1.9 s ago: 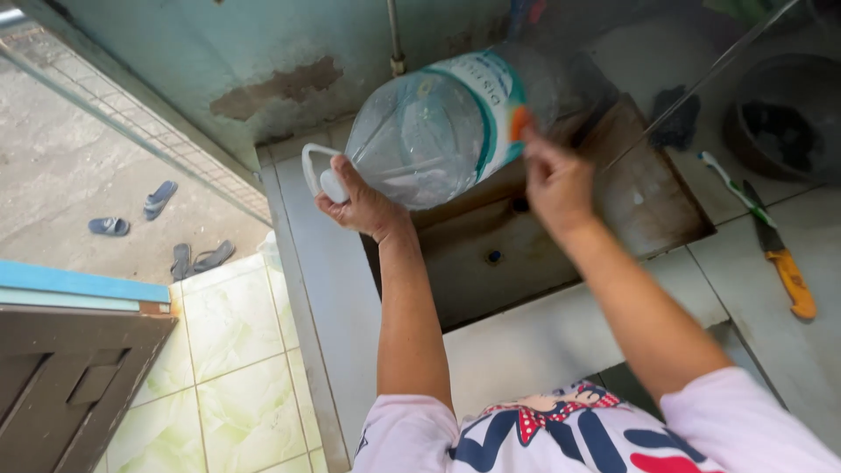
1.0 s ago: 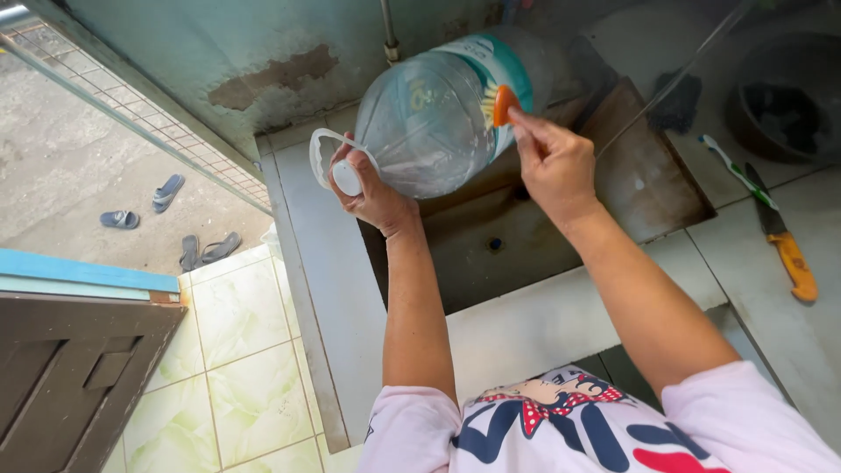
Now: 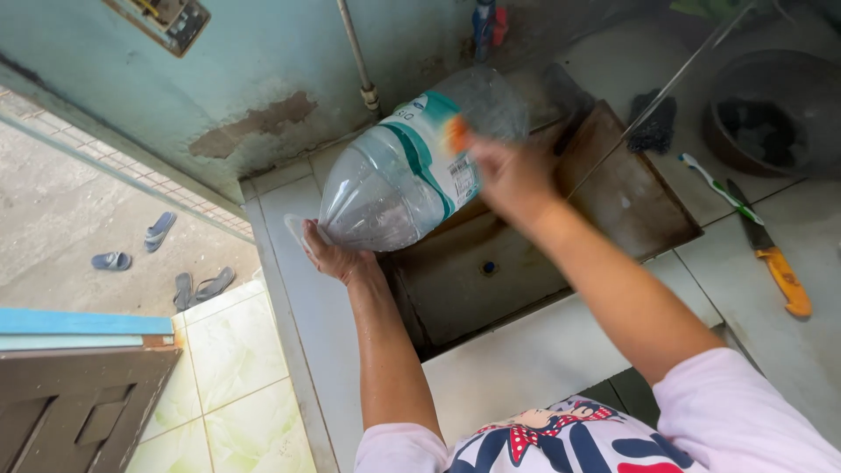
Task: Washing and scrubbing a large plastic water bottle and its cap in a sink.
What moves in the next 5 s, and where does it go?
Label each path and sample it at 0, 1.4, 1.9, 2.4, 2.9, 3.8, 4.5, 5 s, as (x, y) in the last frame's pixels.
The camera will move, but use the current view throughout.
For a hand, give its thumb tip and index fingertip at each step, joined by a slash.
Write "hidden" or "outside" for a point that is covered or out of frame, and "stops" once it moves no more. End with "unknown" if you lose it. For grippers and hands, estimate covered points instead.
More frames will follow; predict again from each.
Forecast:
large clear plastic water bottle: (418, 160) (543, 197) (395, 181) (398, 172) (405, 166) (418, 154) (408, 172) (410, 183)
orange scrub brush: (461, 137) (778, 147) (563, 165) (437, 155) (422, 156) (501, 87) (484, 99) (481, 101)
white bottle cap: hidden hidden hidden hidden hidden hidden (296, 256) (541, 330)
left hand: (299, 226)/(311, 222) (416, 225)/(431, 209) (282, 282)/(290, 249) (279, 244)/(298, 210) (272, 239)/(298, 220) (277, 216)/(293, 202) (300, 232)/(294, 244) (561, 354)/(528, 306)
right hand: (477, 163)/(463, 146) (784, 143)/(787, 142) (573, 176)/(571, 167) (460, 155)/(450, 139) (447, 164)/(439, 149) (514, 101)/(509, 90) (469, 117)/(490, 95) unknown

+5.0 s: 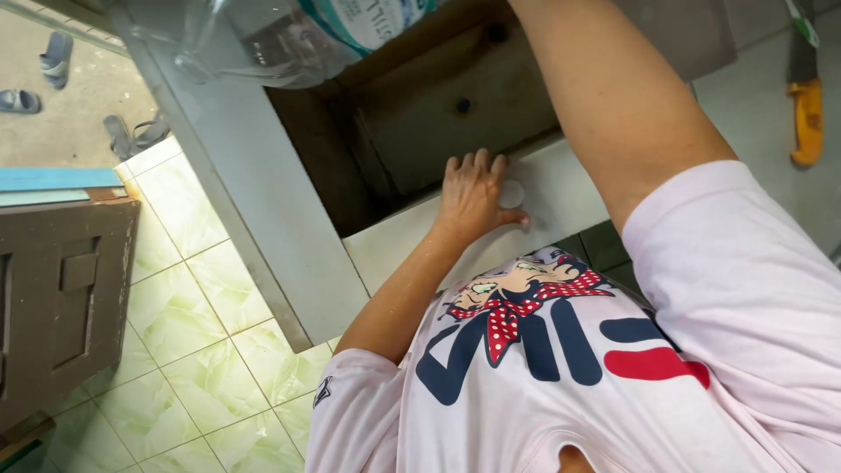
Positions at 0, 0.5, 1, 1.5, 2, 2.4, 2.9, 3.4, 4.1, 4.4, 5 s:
large clear plastic water bottle: outside (341, 5) outside outside outside outside outside outside outside outside outside
orange scrub brush: outside outside outside outside outside outside outside outside (476, 12) (462, 5) outside
left hand: (529, 220)/(499, 165) outside (447, 23)/outside (452, 25)/outside (450, 30)/outside (427, 29)/outside (435, 61)/outside (437, 57)/outside (427, 44)/outside (422, 49)/outside (413, 55)/outside

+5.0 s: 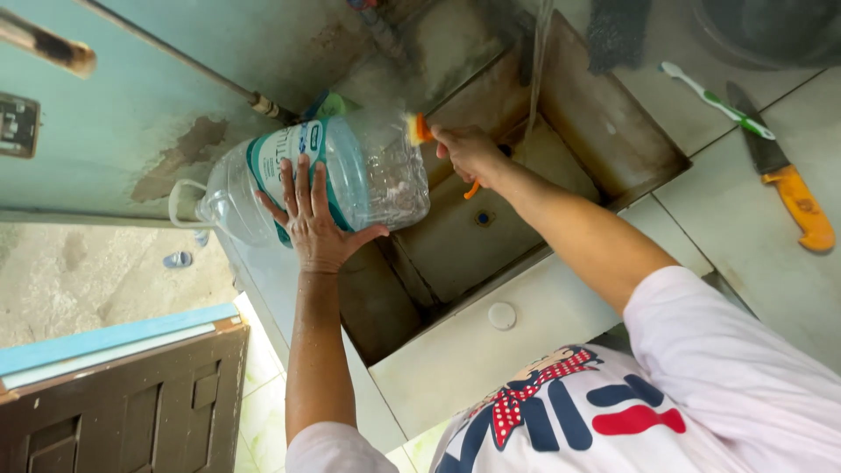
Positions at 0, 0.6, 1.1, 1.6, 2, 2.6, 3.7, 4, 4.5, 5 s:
large clear plastic water bottle: (318, 181) (301, 180) (302, 178) (303, 178) (292, 182) (312, 196) (539, 184) (549, 184) (481, 189) (443, 225)
orange scrub brush: (428, 133) (416, 135) (438, 197) (420, 168) (425, 202) (403, 163) outside outside (516, 149) (428, 187)
left hand: (388, 225)/(314, 160) (388, 226)/(314, 161) (384, 225)/(309, 156) (383, 227)/(308, 159) (383, 226)/(311, 157) (211, 206)/(190, 227) (557, 167)/(528, 133) (568, 184)/(537, 134) (484, 162)/(447, 136) (439, 189)/(403, 165)
right hand: (435, 129)/(445, 155) (423, 147)/(430, 146) (442, 194)/(454, 199) (427, 185)/(441, 184) (430, 206)/(447, 202) (402, 177)/(403, 144) outside (771, 4)/outside (516, 161)/(512, 147) (450, 192)/(442, 177)

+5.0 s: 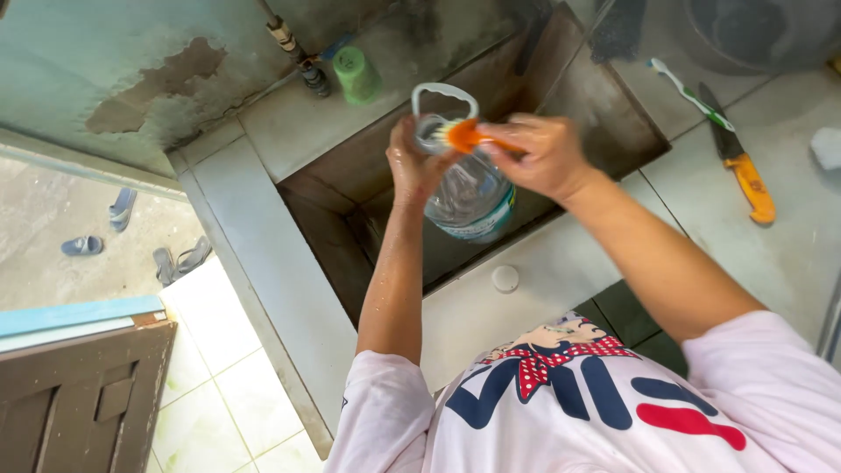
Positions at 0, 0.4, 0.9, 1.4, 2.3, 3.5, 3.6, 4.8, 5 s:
large clear plastic water bottle: (467, 188) (466, 180) (466, 190) (462, 194) (452, 194) (484, 175) (483, 159) (511, 166) (538, 165)
orange scrub brush: (473, 137) (491, 141) (556, 146) (491, 142) (503, 147) (478, 176) (507, 196) (779, 18) (772, 11)
left hand: (467, 150)/(434, 123) (475, 151)/(429, 112) (494, 195)/(472, 133) (489, 198)/(471, 140) (474, 180)/(434, 125) (421, 114)/(422, 123) (415, 108)/(419, 121) (466, 157)/(458, 147) (503, 164)/(513, 120)
right hand: (493, 144)/(490, 126) (502, 147)/(505, 136) (558, 151)/(561, 139) (504, 153)/(504, 140) (514, 155)/(517, 141) (494, 187)/(497, 172) (513, 201)/(515, 186) (779, 35)/(791, 11) (767, 30)/(775, 24)

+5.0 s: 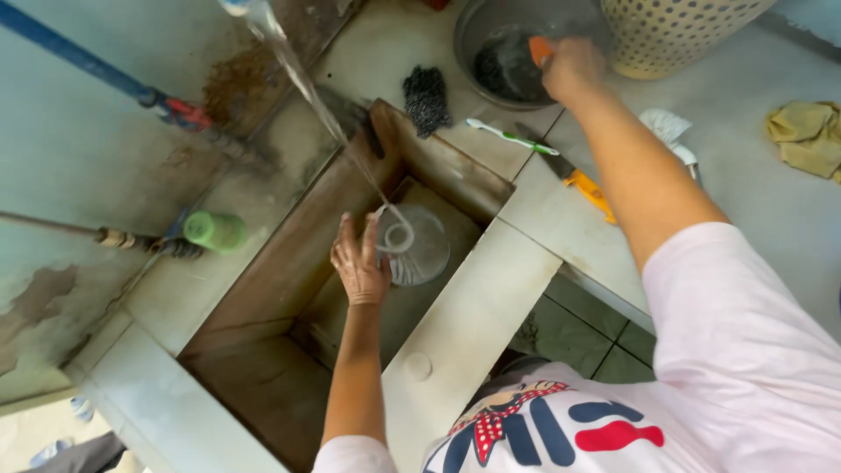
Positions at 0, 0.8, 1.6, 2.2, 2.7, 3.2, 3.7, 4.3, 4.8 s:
large clear plastic water bottle: (410, 244) (410, 226) (386, 230) (357, 250) (337, 253) (352, 234) (339, 263) (329, 280) (354, 298)
orange scrub brush: (541, 51) (433, 236) (396, 240) (328, 263) (278, 301) (321, 281) (312, 313) (306, 315) (313, 278)
left hand: (380, 254)/(367, 218) (401, 236)/(393, 206) (376, 252)/(373, 236) (351, 285)/(348, 286) (299, 308)/(308, 316) (326, 294)/(325, 293) (261, 320)/(305, 304) (286, 319)/(287, 312) (326, 307)/(323, 305)
right hand: (545, 67)/(550, 59) (441, 244)/(439, 233) (398, 253)/(394, 251) (336, 270)/(331, 263) (302, 293)/(293, 286) (345, 277)/(328, 270) (327, 307)/(314, 300) (324, 311)/(313, 305) (327, 276)/(322, 274)

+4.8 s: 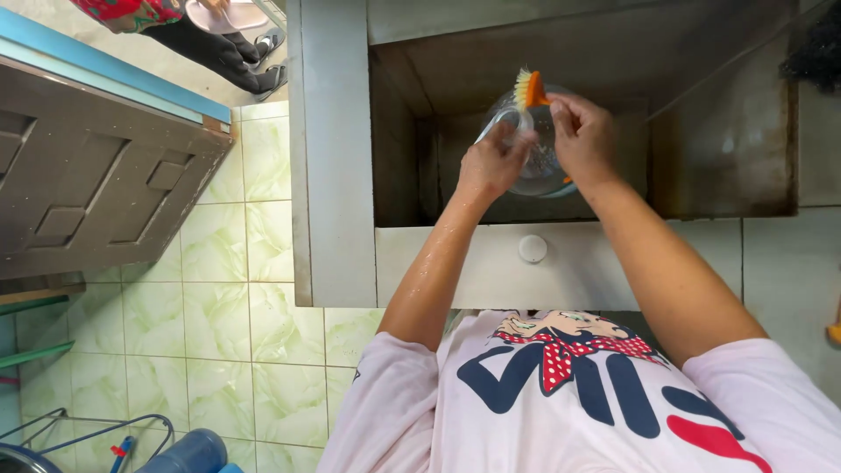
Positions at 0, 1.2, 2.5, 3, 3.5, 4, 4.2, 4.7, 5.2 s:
large clear plastic water bottle: (539, 147) (509, 149) (502, 139) (508, 141) (529, 136) (525, 131) (525, 129) (549, 120) (543, 104)
orange scrub brush: (539, 95) (497, 101) (540, 68) (526, 81) (526, 65) (574, 23) (561, 45) (551, 54) (573, 44)
left hand: (514, 130)/(507, 126) (471, 98)/(461, 94) (467, 100)/(477, 77) (490, 90)/(491, 61) (517, 71)/(524, 55) (502, 69)/(513, 58) (498, 71)/(510, 60) (543, 118)/(523, 51) (561, 107)/(535, 46)
right hand: (552, 106)/(546, 100) (506, 112)/(500, 104) (542, 97)/(538, 72) (529, 96)/(531, 68) (540, 76)/(535, 59) (576, 35)/(576, 17) (566, 60)/(568, 43) (568, 61)/(562, 57) (590, 56)/(597, 39)

